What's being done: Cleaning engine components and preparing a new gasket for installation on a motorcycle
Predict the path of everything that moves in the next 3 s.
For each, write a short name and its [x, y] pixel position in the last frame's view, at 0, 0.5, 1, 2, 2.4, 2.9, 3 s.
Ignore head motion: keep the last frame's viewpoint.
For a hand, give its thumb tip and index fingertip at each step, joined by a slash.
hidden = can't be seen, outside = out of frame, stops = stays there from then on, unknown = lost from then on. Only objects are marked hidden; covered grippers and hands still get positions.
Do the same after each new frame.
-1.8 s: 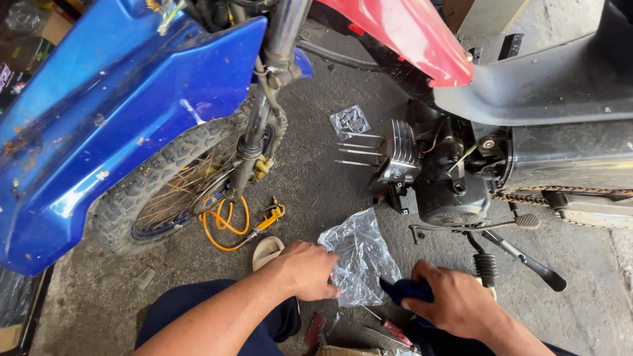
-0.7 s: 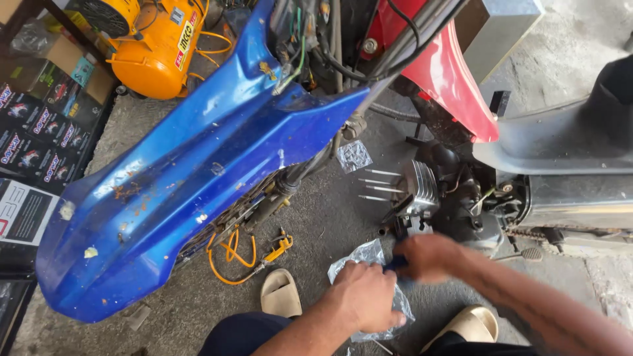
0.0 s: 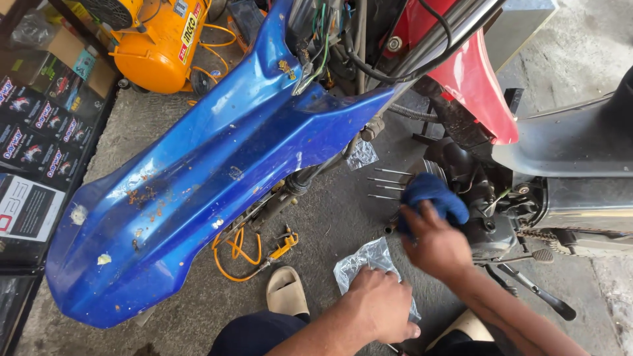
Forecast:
blue cloth: [433, 200] [417, 208] [421, 208] [397, 224] [393, 246] [541, 244] [516, 240]
left hand: [415, 330]/[391, 299] [423, 332]/[398, 302] [409, 323]/[382, 295] [418, 321]/[388, 294] [415, 311]/[382, 288] [392, 311]/[372, 279] [394, 309]/[376, 275]
right hand: [415, 234]/[415, 204] [373, 214]/[389, 199] [386, 221]/[391, 219] [409, 240]/[425, 210] [406, 284]/[403, 259] [537, 265]/[547, 242] [491, 266]/[511, 249]

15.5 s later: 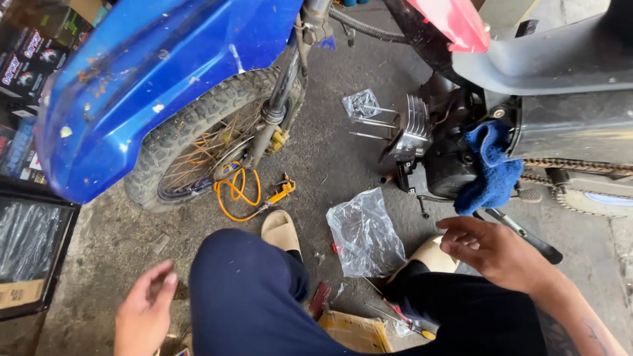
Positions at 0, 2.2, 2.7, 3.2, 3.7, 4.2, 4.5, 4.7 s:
small clear gasket wrapper: [361, 105] [361, 105] [361, 105] [365, 142] [372, 214] [381, 183] [402, 154] [393, 150]
black and silver cylinder gaskets: [361, 105] [361, 105] [361, 105] [365, 142] [373, 213] [387, 185] [403, 158] [394, 154]
left hand: [177, 269]/[178, 255] [343, 173]/[338, 163] [372, 158]/[367, 153] [346, 180]/[341, 179] [369, 208]/[370, 209] [376, 161]/[380, 159] [412, 129]/[417, 124] [403, 128]/[403, 135]

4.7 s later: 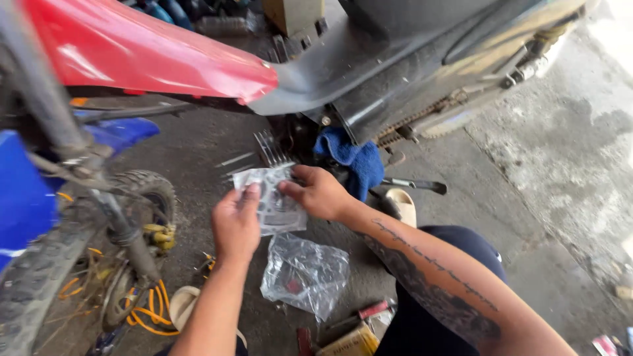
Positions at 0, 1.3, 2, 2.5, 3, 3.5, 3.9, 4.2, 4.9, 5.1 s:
small clear gasket wrapper: [271, 199] [272, 210] [279, 223] [285, 238] [294, 242] [282, 224] [271, 212] [273, 217] [291, 205] [289, 206]
black and silver cylinder gaskets: [275, 201] [278, 209] [281, 224] [287, 240] [296, 243] [282, 225] [272, 214] [274, 219] [293, 204] [291, 206]
left hand: [256, 189]/[263, 192] [252, 200]/[253, 196] [265, 205]/[263, 214] [275, 218]/[271, 228] [288, 218]/[281, 227] [268, 197]/[269, 212] [259, 194]/[263, 191] [252, 191]/[261, 181] [253, 187]/[256, 191] [248, 187]/[255, 195]
right hand: [278, 187]/[290, 195] [289, 181]/[288, 185] [291, 197]/[293, 205] [291, 214]/[294, 221] [285, 231]/[294, 233] [293, 213]/[291, 206] [287, 202]/[283, 206] [284, 191]/[279, 198] [301, 171]/[287, 180] [301, 173]/[293, 182]

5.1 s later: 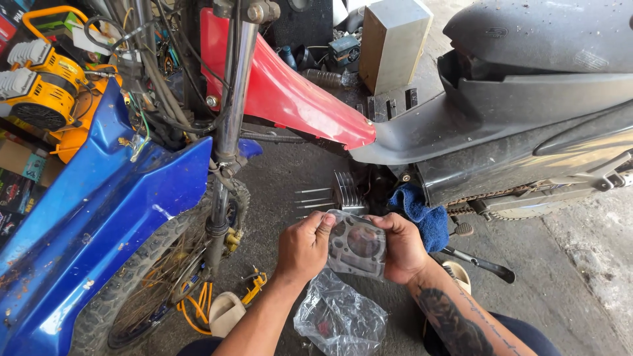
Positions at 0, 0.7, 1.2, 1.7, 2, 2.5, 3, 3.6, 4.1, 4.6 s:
small clear gasket wrapper: [355, 244] [347, 215] [357, 219] [361, 248] [358, 243] [352, 244] [356, 254] [373, 260] [323, 288] [323, 288]
black and silver cylinder gaskets: [357, 244] [350, 218] [356, 223] [353, 259] [354, 253] [357, 243] [357, 260] [303, 195] [353, 230] [364, 232]
left hand: [331, 217]/[333, 225] [333, 229]/[322, 213] [343, 240]/[348, 230] [350, 240]/[345, 240] [334, 232]/[333, 236] [321, 227]/[317, 230] [350, 245]/[346, 253] [287, 203]/[293, 207] [338, 233]/[333, 238] [338, 230]/[343, 228]
right hand: [378, 218]/[369, 224] [368, 233]/[363, 235] [352, 239]/[360, 233] [353, 248]/[356, 239] [343, 269]/[345, 261] [378, 253]/[379, 248] [362, 254]/[364, 243] [405, 246]/[408, 247] [384, 238]/[385, 225] [394, 227]/[395, 230]

